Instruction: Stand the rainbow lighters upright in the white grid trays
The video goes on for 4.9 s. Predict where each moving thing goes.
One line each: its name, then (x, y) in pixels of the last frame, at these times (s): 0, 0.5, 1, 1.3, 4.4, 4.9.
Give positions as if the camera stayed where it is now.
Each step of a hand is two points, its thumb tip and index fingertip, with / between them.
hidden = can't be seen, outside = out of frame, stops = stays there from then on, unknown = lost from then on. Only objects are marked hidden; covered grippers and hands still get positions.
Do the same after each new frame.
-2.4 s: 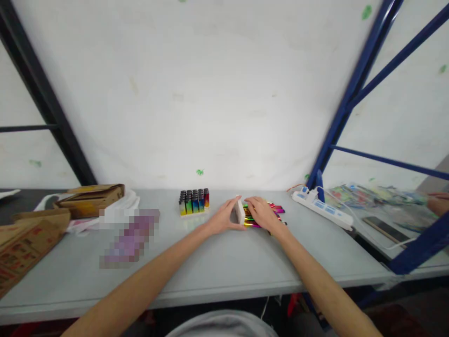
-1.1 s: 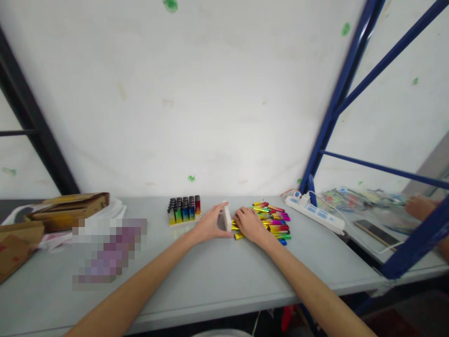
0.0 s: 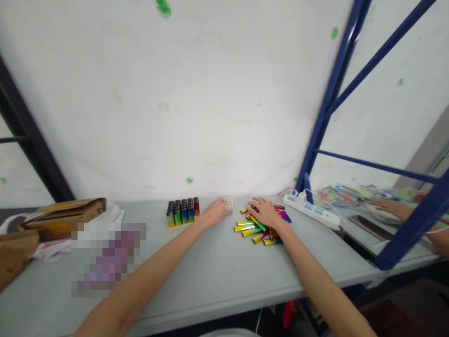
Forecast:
white grid tray: (184, 224) (185, 223) (185, 222) (201, 230) hidden (215, 224)
bunch of rainbow lighters: (183, 212) (183, 212) (183, 211) (200, 216) (233, 226) (234, 226)
left hand: (232, 211)/(228, 207) (212, 213)/(206, 196) (186, 224)/(174, 199) (199, 232)/(193, 199) unknown
right hand: (250, 208)/(248, 205) (250, 206)/(249, 204) (249, 208)/(250, 209) (234, 206)/(230, 201) (228, 215)/(228, 213) (229, 213)/(230, 213)

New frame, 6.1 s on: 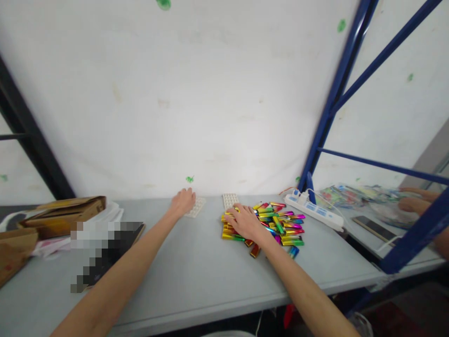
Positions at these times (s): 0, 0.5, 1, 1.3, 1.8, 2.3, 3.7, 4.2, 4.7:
white grid tray: (231, 200) (227, 200) (224, 199) (205, 214) (205, 233) (223, 227) (218, 228) stops
right hand: (227, 216)/(227, 214) (253, 198)/(252, 198) (251, 197)/(249, 198) (226, 239)/(229, 231) (229, 225)/(229, 226) (239, 201)/(242, 205) (216, 189)/(220, 205) (217, 198)/(221, 212) (219, 198)/(216, 207)

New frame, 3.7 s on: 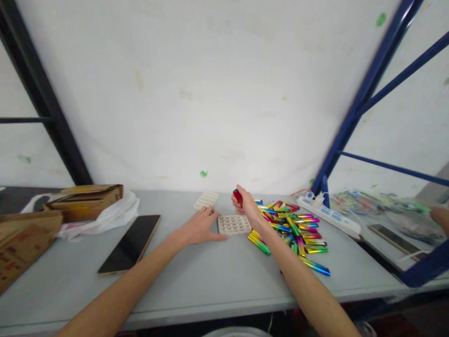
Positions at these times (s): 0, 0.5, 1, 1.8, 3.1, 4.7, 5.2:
red and gold lighter: (238, 197) (237, 205) (234, 201) (223, 208) stops
right hand: (234, 185)/(237, 202) (233, 194)/(236, 209) (235, 194)/(231, 203) (224, 209)/(221, 204) (262, 199)/(259, 197) unknown

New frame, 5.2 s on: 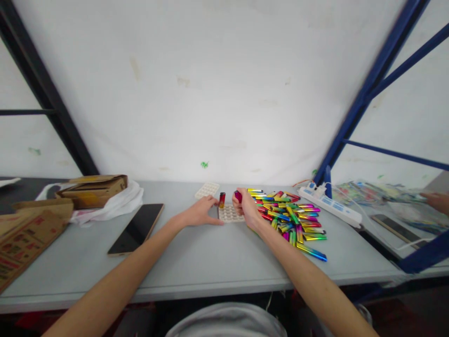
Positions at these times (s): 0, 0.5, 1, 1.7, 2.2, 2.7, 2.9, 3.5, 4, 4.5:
gold rainbow lighter: hidden hidden hidden hidden hidden (248, 193) (242, 197) (239, 201) (239, 201) (230, 198)

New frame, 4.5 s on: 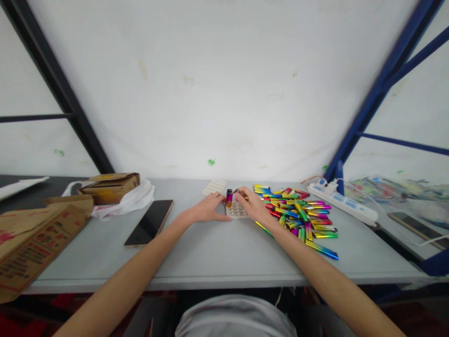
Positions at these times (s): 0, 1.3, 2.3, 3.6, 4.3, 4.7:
gold rainbow lighter: (237, 195) (229, 203) stops
right hand: (235, 193)/(234, 196) (258, 202)/(259, 199) (259, 180)/(252, 181) (246, 190)/(253, 201) (245, 189)/(252, 203) (245, 185)/(239, 197)

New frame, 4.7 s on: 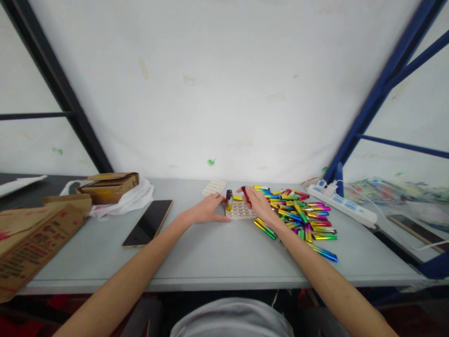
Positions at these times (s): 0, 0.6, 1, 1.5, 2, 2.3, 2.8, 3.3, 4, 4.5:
red and gold lighter: (246, 197) (230, 204) stops
blue and gold lighter: hidden hidden hidden hidden (263, 191) (264, 186) (253, 194) (249, 195) (248, 198) (243, 197)
right hand: (244, 185)/(238, 197) (233, 201)/(231, 200) (231, 204)/(230, 202) (263, 189)/(260, 189) (261, 195)/(261, 193) (259, 184)/(257, 184) (250, 181)/(247, 195) (246, 182)/(249, 201) (245, 190)/(248, 203) (241, 188)/(237, 196)

